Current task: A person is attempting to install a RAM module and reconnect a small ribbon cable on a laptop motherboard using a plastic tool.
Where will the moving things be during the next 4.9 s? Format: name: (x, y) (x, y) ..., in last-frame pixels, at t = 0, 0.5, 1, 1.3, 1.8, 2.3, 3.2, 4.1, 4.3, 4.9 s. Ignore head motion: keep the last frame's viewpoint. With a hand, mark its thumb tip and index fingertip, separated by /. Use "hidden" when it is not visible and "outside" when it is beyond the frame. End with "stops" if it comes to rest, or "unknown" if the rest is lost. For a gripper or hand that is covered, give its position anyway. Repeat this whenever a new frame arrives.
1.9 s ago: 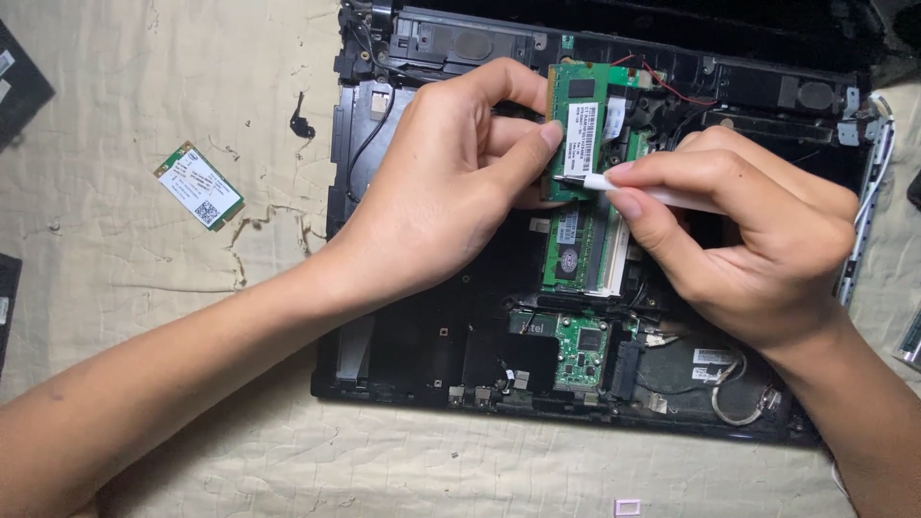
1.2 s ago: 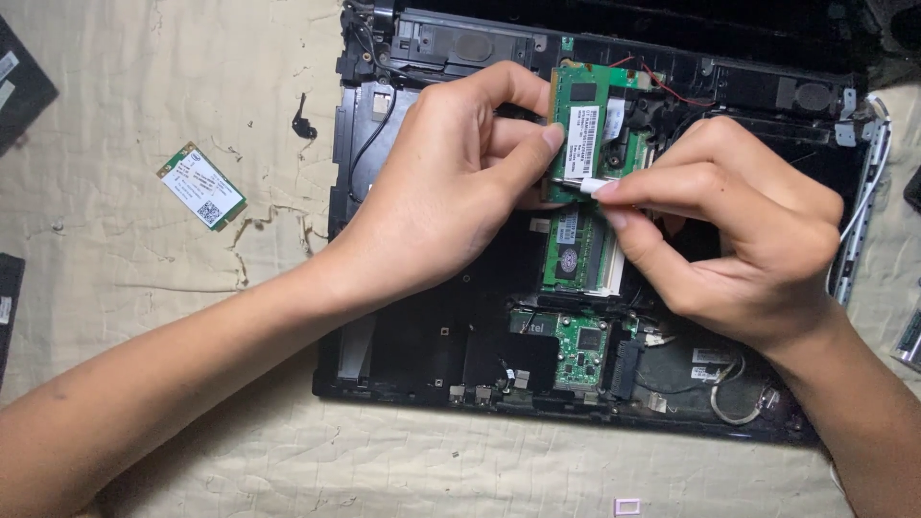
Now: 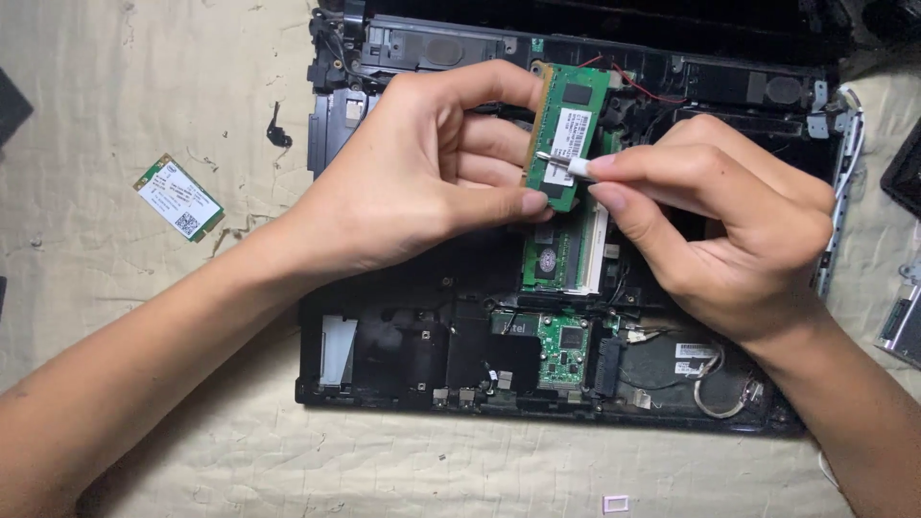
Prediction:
green RAM module: (566, 138) (568, 151) (572, 153) (575, 159) (572, 147) (564, 161) (582, 173) (576, 157) stops
white-handled screwdriver: (630, 181) (653, 174) (705, 139) (700, 141) (685, 160) (700, 152) (701, 157) (714, 149) (729, 166) (733, 162)
left hand: (550, 205)/(562, 129) (556, 214)/(568, 161) (552, 212)/(566, 159) (548, 209)/(577, 146) (553, 178)/(587, 127) (570, 178)/(593, 130) (575, 193)/(577, 145) (568, 185)/(555, 137) (564, 175)/(552, 128) (563, 179)/(553, 135)
right hand: (601, 172)/(607, 160) (617, 162)/(630, 150) (675, 116)/(700, 117) (675, 117)/(693, 118) (672, 134)/(665, 133) (680, 126)/(694, 131) (667, 136)/(685, 138) (688, 123)/(703, 140) (705, 129)/(718, 148) (716, 132)/(725, 144)

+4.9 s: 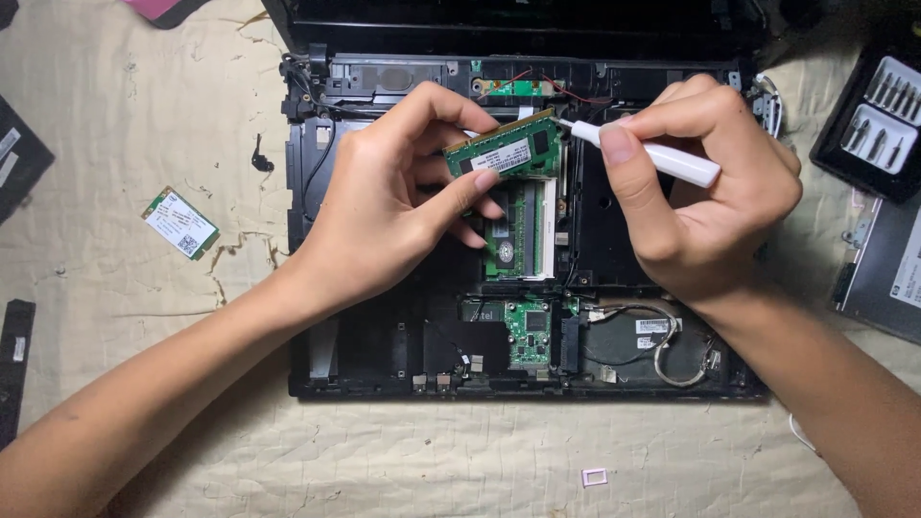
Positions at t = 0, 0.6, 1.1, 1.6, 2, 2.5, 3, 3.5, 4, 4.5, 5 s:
green RAM module: (502, 151) (490, 136) (499, 141) (500, 148) (492, 144) (488, 139) (499, 158) (487, 162) (481, 150) stops
white-handled screwdriver: (638, 148) (616, 136) (631, 135) (637, 140) (634, 150) (633, 159) (613, 142) (601, 181) (595, 192) stops
left hand: (498, 175)/(484, 139) (491, 170)/(466, 138) (492, 176)/(461, 160) (485, 161)/(478, 122) (478, 146)/(462, 87) (474, 140)/(454, 72) (489, 162)/(473, 75) (478, 153)/(484, 110) (472, 139)/(475, 100) stops
right hand: (618, 124)/(630, 133) (600, 106)/(614, 117) (625, 93)/(639, 109) (643, 94)/(659, 98) (638, 101)/(664, 85) (638, 107)/(654, 95) (587, 119)/(613, 106) (539, 165)/(579, 165) (542, 171)/(558, 171) (543, 160)/(545, 143) (539, 169)/(545, 151)

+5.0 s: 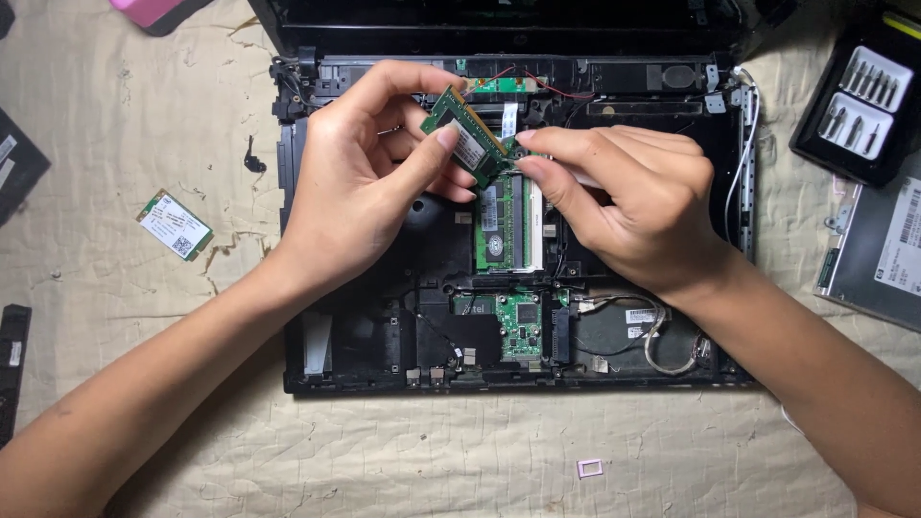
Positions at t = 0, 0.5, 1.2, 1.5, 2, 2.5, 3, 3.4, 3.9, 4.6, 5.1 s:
green RAM module: (465, 138) (466, 151) (487, 194) (485, 194) (481, 193) (481, 194) (480, 195) (483, 196) (491, 186) (490, 185) (509, 172)
white-handled screwdriver: (578, 176) (588, 186) (584, 157) (577, 161) (569, 171) (568, 177) (566, 175) (576, 172) (586, 177) (584, 174) (603, 156)
left hand: (457, 130)/(459, 92) (458, 128)/(466, 119) (489, 174)/(493, 157) (488, 173)/(492, 154) (486, 172)/(494, 151) (486, 174)/(492, 153) (485, 176)/(492, 154) (486, 173)/(494, 156) (488, 164)/(493, 150) (487, 164)/(495, 154) (488, 180)/(469, 170)
right hand: (524, 160)/(529, 143) (572, 152)/(563, 142) (563, 146)/(571, 128) (556, 157)/(553, 139) (541, 160)/(542, 141) (540, 165)/(543, 140) (540, 166)/(540, 147) (551, 159)/(556, 144) (561, 157)/(575, 142) (558, 154)/(572, 140) (588, 144)/(611, 125)

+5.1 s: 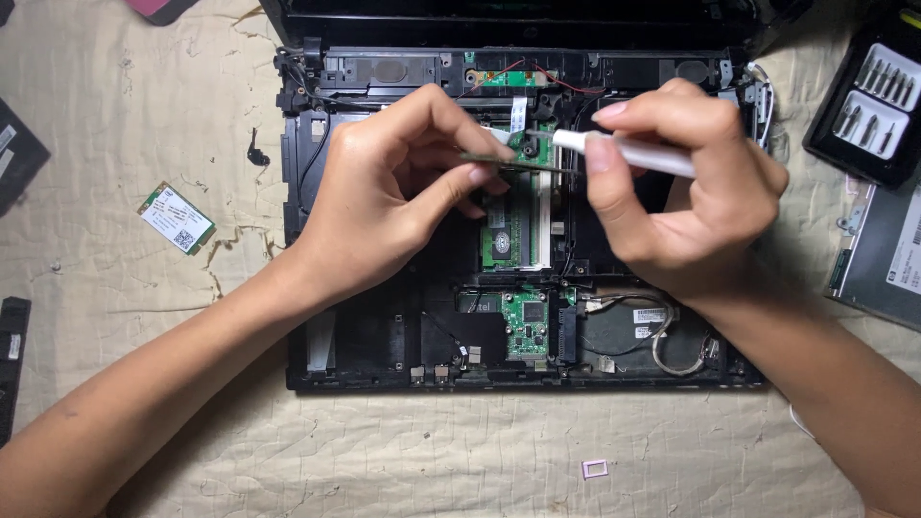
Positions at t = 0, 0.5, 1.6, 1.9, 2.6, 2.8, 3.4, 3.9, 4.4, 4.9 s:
green RAM module: (515, 164) (513, 137) (513, 135) (508, 137) (502, 130) (503, 130) (492, 128) (496, 129) (520, 137) (546, 177)
white-handled screwdriver: (612, 148) (610, 167) (613, 175) (602, 192) (599, 186) (597, 182) (593, 176) (605, 158) (655, 80) (618, 145)
left hand: (493, 172)/(474, 162) (472, 169)/(453, 196) (485, 180)/(462, 221) (495, 170)/(464, 218) (484, 164)/(461, 216) (485, 164)/(467, 205) (486, 159)/(463, 188) (489, 163)/(464, 199) (482, 155)/(462, 178) (510, 249)/(498, 257)
right hand: (597, 136)/(621, 117) (594, 151)/(620, 131) (595, 146)/(602, 145) (568, 168)/(582, 161) (572, 168)/(587, 156) (581, 156)/(583, 154) (566, 168)/(574, 139) (584, 140)/(594, 115) (644, 54)/(659, 49) (610, 114)/(588, 144)

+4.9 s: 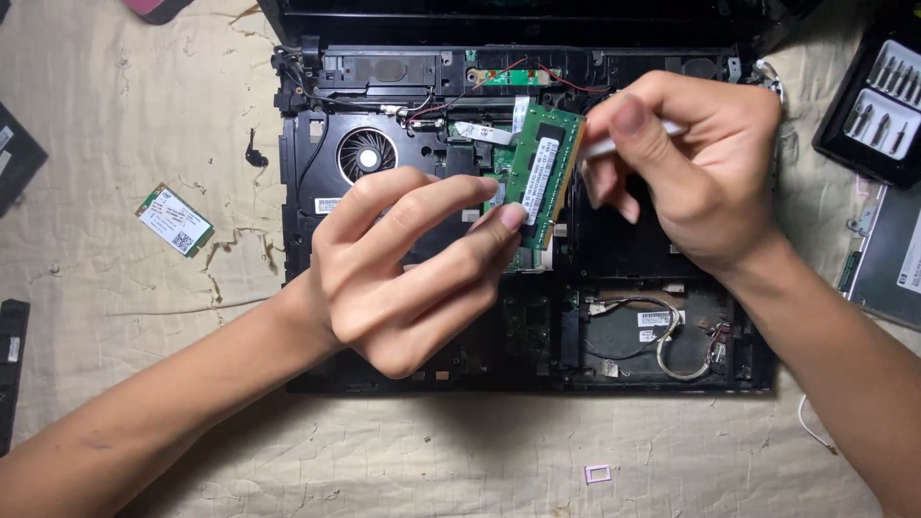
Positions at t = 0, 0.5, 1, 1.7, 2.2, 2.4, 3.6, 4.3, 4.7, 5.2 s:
green RAM module: (540, 176) (537, 188) (490, 165) (482, 166) (480, 167) (482, 167) (481, 169) (475, 163) (477, 167) (480, 172)
white-handled screwdriver: (616, 142) (608, 161) (607, 137) (614, 125) (604, 134) (605, 130) (601, 129) (599, 125) (600, 140) (603, 142)
left hand: (502, 250)/(491, 258) (496, 197)/(502, 177) (487, 159)/(457, 175) (486, 161)/(460, 174) (483, 160)/(453, 172) (481, 161)/(452, 173) (481, 163)/(451, 174) (474, 154)/(449, 168) (475, 161)/(447, 172) (484, 169)/(457, 180)
right hand: (607, 110)/(585, 141) (575, 152)/(588, 180) (584, 113)/(589, 129) (584, 100)/(596, 98) (578, 107)/(584, 109) (581, 102)/(582, 112) (573, 107)/(578, 115) (564, 113)/(583, 108) (573, 116)/(581, 120) (575, 113)/(578, 120)

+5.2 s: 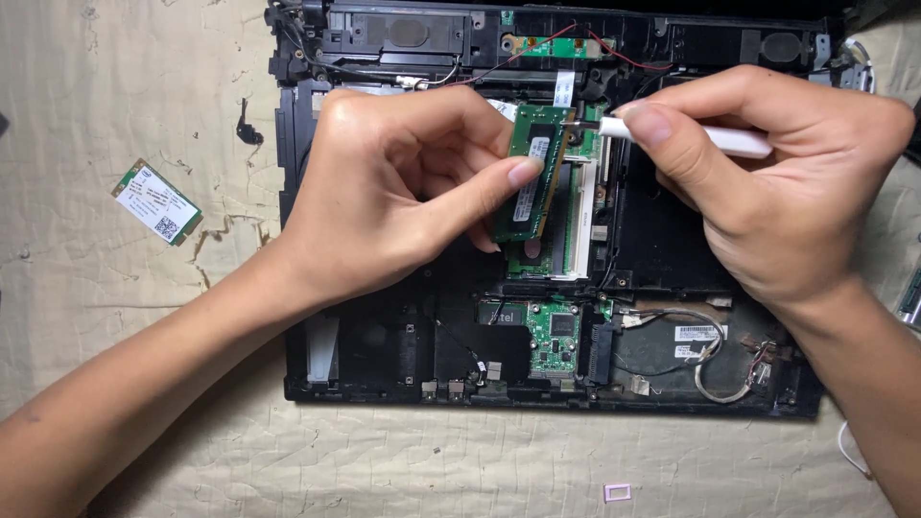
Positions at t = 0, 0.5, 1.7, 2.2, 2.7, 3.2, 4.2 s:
right hand: (640, 99)/(641, 107) (611, 107)/(649, 104) (627, 107)/(652, 104) (616, 116)/(645, 109) (593, 136)/(640, 148) (643, 111)/(625, 121) (632, 112)/(651, 114)

